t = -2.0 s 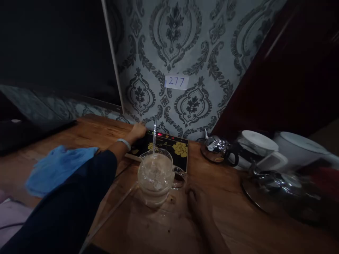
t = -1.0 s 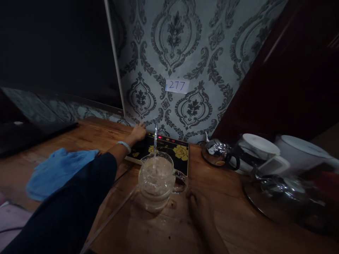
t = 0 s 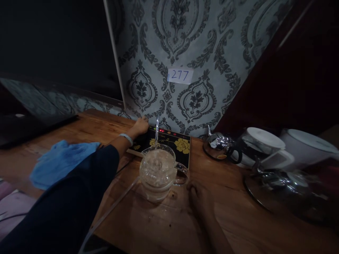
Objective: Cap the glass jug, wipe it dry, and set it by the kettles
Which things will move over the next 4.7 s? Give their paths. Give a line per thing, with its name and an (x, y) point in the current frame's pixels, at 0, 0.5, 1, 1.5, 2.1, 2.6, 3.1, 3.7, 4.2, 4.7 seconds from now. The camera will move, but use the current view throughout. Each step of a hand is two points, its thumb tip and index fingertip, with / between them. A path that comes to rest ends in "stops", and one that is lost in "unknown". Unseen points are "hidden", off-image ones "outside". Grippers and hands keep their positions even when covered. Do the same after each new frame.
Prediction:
clear glass jug: (158, 175) (158, 175) (158, 175) (158, 175) (158, 175) (158, 175) (157, 175) (157, 180) (166, 198) (167, 203)
green round lid: hidden hidden hidden (105, 165) (105, 165) (102, 170) (98, 178) (119, 178) (122, 207) (150, 216)
left hand: (150, 128)/(150, 127) (150, 129)/(149, 127) (145, 127)/(147, 125) (103, 158)/(109, 146) (111, 171)/(108, 157) unknown
right hand: (194, 190)/(188, 191) (193, 190)/(188, 190) (193, 189)/(187, 190) (194, 190)/(188, 191) (195, 187)/(189, 182) (181, 187)/(183, 177) (188, 173)/(183, 179) (185, 188)/(182, 194) (203, 215)/(198, 219) (220, 212)/(200, 206)

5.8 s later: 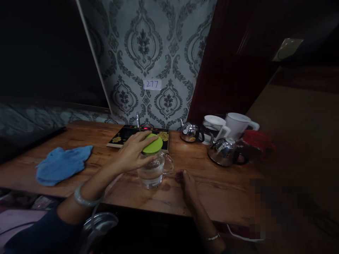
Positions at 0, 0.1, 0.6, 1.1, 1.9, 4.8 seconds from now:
blue cloth: (62, 164) (62, 164) (62, 164) (62, 164) (62, 164) (145, 190)
left hand: (155, 156)/(159, 138) (155, 159)/(158, 138) (153, 157)/(158, 138) (154, 159)/(157, 136) (143, 144)/(145, 139) (146, 197)/(147, 192)
right hand: (184, 171)/(178, 174) (184, 171)/(178, 174) (183, 171)/(178, 174) (182, 151)/(175, 150) (149, 140)/(146, 137) (153, 138)/(149, 139)

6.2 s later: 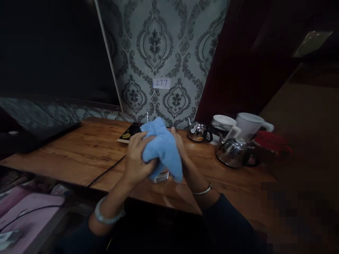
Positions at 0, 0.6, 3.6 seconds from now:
clear glass jug: hidden (166, 155) (151, 157)
blue cloth: (162, 148) (152, 160) (164, 172)
left hand: (157, 157)/(154, 143) (147, 169)/(146, 161) (148, 165)/(150, 177)

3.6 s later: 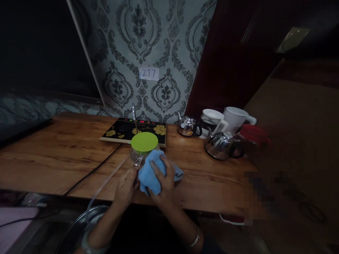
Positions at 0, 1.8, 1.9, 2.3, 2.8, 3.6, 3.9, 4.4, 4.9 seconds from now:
clear glass jug: (139, 158) (144, 167) (144, 168) (144, 167) (141, 162) (147, 162) (146, 166) (145, 167) (141, 168)
blue cloth: (154, 173) (126, 167) (126, 168) (128, 209) (160, 196) (161, 178) (167, 149) (162, 171) (160, 158)
left hand: (135, 168)/(139, 180) (132, 153)/(132, 156) (132, 156)/(131, 157) (132, 201)/(131, 197) (142, 227)/(154, 188) (142, 169)/(141, 170) (132, 165)/(125, 173) (133, 163)/(126, 172) (125, 164)/(126, 172)
right hand: (149, 183)/(152, 164) (140, 151)/(139, 140) (140, 151)/(139, 140) (140, 150)/(139, 140) (156, 204)/(166, 168) (166, 182)/(165, 166) (167, 151)/(169, 139) (163, 163)/(159, 162) (159, 164)/(166, 149)

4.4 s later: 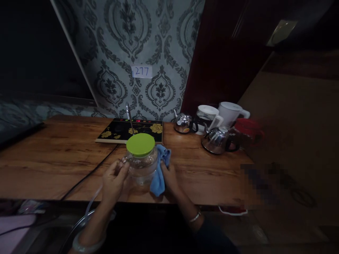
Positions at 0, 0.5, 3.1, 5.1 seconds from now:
blue cloth: (160, 169) (156, 157) (102, 180) (104, 138)
left hand: (129, 164)/(123, 173) (121, 165)/(123, 172) (116, 182)/(110, 171) unknown
right hand: (160, 161)/(157, 161) (156, 162)/(162, 147) (141, 157)/(139, 143) (151, 158)/(158, 139)

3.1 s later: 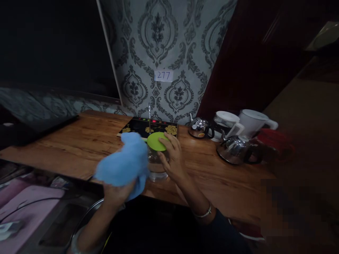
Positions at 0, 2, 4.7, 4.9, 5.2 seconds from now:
clear glass jug: (157, 162) (158, 161) (211, 140) (212, 139) (213, 137)
green round lid: (157, 141) (160, 141) (218, 123) (219, 122) (220, 121)
blue cloth: (126, 167) (130, 131) stops
right hand: (159, 152)/(158, 139) (167, 154)/(176, 138) (204, 148)/(221, 143) (204, 147)/(221, 143) (206, 145)/(220, 142)

